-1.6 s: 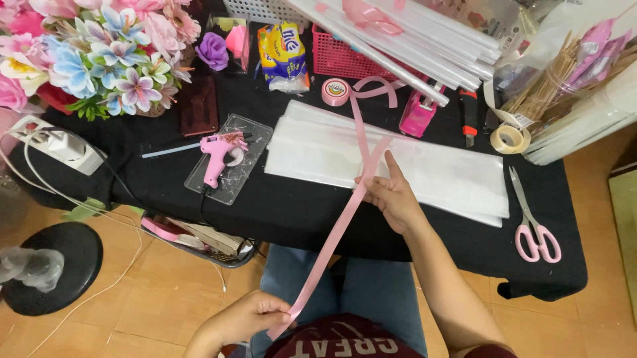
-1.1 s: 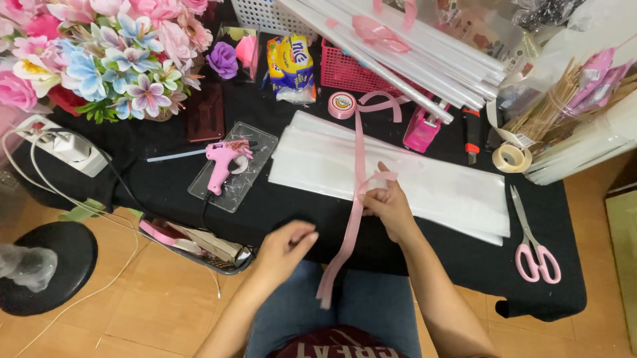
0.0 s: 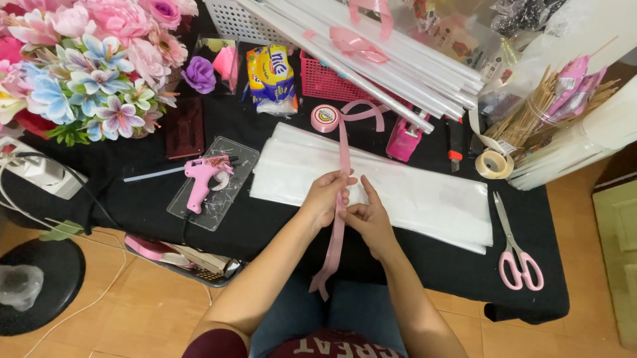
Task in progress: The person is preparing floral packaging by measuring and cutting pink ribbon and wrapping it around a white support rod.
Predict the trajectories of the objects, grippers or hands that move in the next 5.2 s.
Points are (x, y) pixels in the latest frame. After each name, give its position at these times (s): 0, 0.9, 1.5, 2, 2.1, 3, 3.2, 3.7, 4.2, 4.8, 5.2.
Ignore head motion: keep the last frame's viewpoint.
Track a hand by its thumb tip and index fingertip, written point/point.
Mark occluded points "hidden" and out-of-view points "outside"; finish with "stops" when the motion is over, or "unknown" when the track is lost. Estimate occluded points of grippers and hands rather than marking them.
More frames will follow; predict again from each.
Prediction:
pink-handled scissors: (512, 247) (517, 253) (392, 223) (347, 187) (345, 184) (337, 173) (335, 173) (336, 176) (329, 172) stops
pink ribbon strip: (336, 234) (300, 233) (299, 234) (299, 229) (298, 229) (300, 231) stops
left hand: (347, 173)/(350, 172) (320, 168)/(327, 169) (317, 162)/(316, 168) (315, 162)/(321, 163) stops
right hand: (340, 215)/(364, 180) (518, 279)/(532, 280) (411, 228)/(402, 250) (370, 191)/(364, 219) (368, 188)/(364, 216) (352, 173)/(353, 195) (350, 175)/(353, 196) (354, 181)/(359, 200) (347, 177)/(352, 196) stops

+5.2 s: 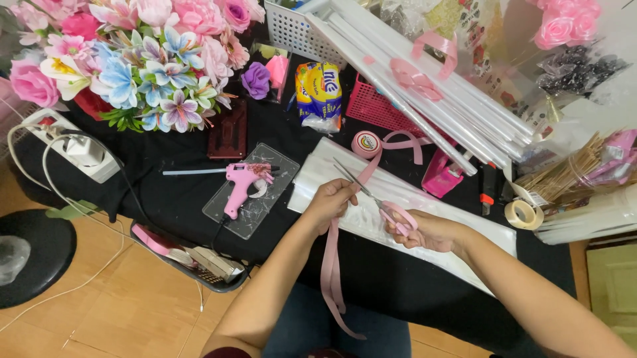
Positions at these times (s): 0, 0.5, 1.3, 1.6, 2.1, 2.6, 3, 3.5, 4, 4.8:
pink-handled scissors: (380, 204) (380, 204) (489, 262) (491, 259) (493, 263) (491, 259) (499, 266) (498, 277) stops
pink ribbon strip: (330, 259) (331, 256) (332, 257) (335, 233) (341, 161) (359, 163) (365, 214) (341, 283) (325, 284) (337, 309)
pink ribbon strip: hidden hidden (321, 254) (319, 228) (330, 167) (329, 156) (315, 146) stops
left hand: (356, 187)/(360, 191) (355, 186)/(359, 190) (339, 173)/(341, 175) (346, 144)/(345, 138) (331, 50)/(332, 51) (379, 72)/(380, 75) (350, 165)/(353, 157) (320, 254)/(326, 243) (304, 249)/(309, 243) (338, 264)/(341, 266)
right hand: (389, 210)/(389, 226) (390, 216)/(393, 229) (482, 284)/(499, 288) (483, 282)/(502, 288) (485, 285)/(506, 291) (484, 284)/(504, 288) (501, 278)/(520, 275) (363, 192)/(373, 178) (405, 136)/(396, 138) (445, 270)/(442, 263)

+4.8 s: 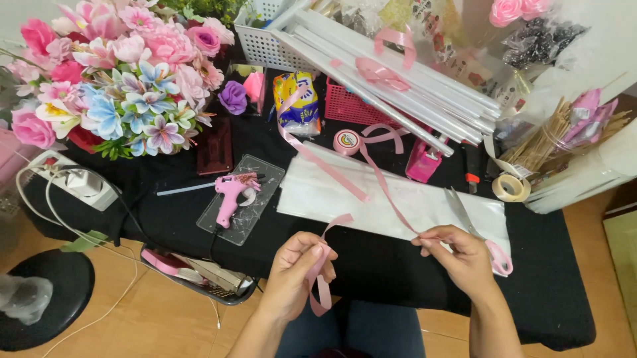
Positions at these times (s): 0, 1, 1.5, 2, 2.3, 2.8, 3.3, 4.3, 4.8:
pink ribbon roll: (346, 141) (348, 143) (349, 144) (360, 148) (370, 154) stops
pink ribbon strip: (323, 288) (322, 289) (323, 286) (324, 289) (343, 288) (368, 281) (372, 264) (369, 272) (366, 271)
left hand: (321, 247)/(323, 249) (311, 249)/(314, 251) (314, 249)/(317, 250) (320, 252)/(323, 251) (350, 246)/(353, 242) (374, 247)/(373, 245) (381, 270)/(378, 260) (373, 201)/(381, 205) (328, 184)/(366, 203)
right hand: (426, 242)/(422, 236) (436, 164)/(431, 166) (459, 267)/(474, 252) (535, 321)/(540, 305) (478, 332)/(479, 321) (381, 250)/(380, 241) (391, 253)/(388, 247) (385, 353)/(375, 357) (393, 356)/outside

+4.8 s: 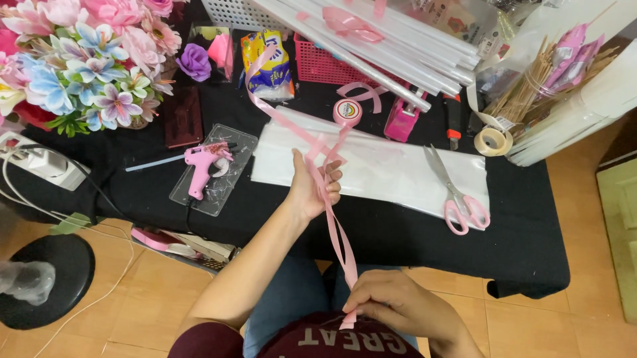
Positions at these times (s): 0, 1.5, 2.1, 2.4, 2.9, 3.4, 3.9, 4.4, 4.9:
pink-handled scissors: (455, 194) (455, 194) (458, 196) (458, 192) (364, 167) (344, 149) stops
pink ribbon strip: (334, 231) (338, 238) (321, 222) (326, 221) (322, 215) stops
left hand: (299, 147)/(339, 164) (343, 145)/(347, 148) (325, 143)/(328, 145) (322, 145)/(325, 147) (321, 138)/(323, 142) (318, 135)/(321, 141) stops
right hand: (353, 307)/(344, 311) (336, 331)/(326, 333) (461, 219)/(476, 207) (456, 215)/(471, 208) (382, 167)/(372, 196) (358, 144)/(355, 174) (357, 151)/(357, 174) (354, 148)/(355, 172) (351, 149)/(353, 171)

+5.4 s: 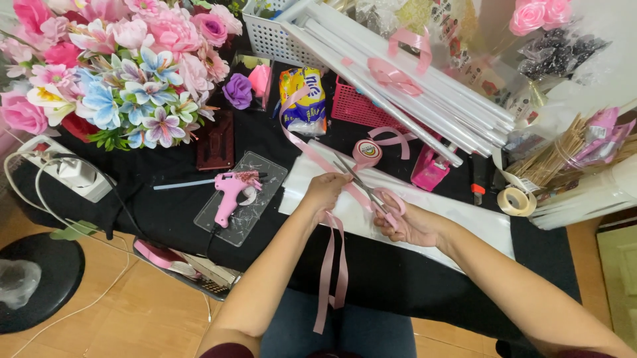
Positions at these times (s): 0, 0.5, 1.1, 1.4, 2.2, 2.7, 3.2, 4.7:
pink-handled scissors: (370, 194) (373, 194) (410, 208) (480, 250) (529, 277) stops
pink ribbon strip: (342, 259) (342, 259) (341, 261) (338, 262) (391, 285) (392, 237) (398, 261) (438, 253)
pink ribbon strip: hidden hidden (328, 260) (330, 265) (417, 295) (330, 206) (406, 233) (361, 134)
left hand: (349, 177)/(351, 181) (348, 176)/(350, 181) (343, 172)/(346, 176) (337, 168)/(340, 174) (394, 218)/(404, 226) (301, 169)/(319, 159) (389, 244)/(390, 225) (372, 189)/(369, 194)
right hand: (381, 193)/(379, 218) (386, 191)/(378, 218) (418, 218)/(419, 231) (484, 274)/(487, 276) (387, 297)/(383, 267) (420, 253)/(408, 249) (401, 272)/(403, 274) (459, 264)/(458, 262)

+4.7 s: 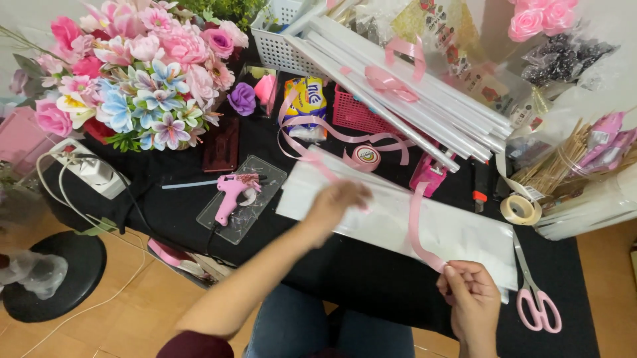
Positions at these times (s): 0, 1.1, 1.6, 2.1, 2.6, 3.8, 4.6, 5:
pink ribbon roll: (365, 157) (365, 157) (370, 155) (366, 158) (363, 159) (367, 169) (366, 179) (366, 189)
pink ribbon strip: (428, 257) (419, 281) (421, 283) (411, 282) (413, 286) (444, 246) (441, 208) (413, 178)
left hand: (361, 191)/(359, 195) (364, 163)/(365, 169) (362, 156)/(355, 163) (361, 155)/(360, 158) (353, 127)/(359, 118) (344, 265)/(357, 270) (353, 275)/(367, 283) (346, 296)/(363, 295)
right hand: (448, 268)/(448, 266) (448, 301)/(443, 296) (447, 303)/(441, 299) (434, 300)/(429, 294) (445, 304)/(432, 299) (438, 267)/(456, 241) (443, 229)/(459, 208) (389, 229)/(407, 202)

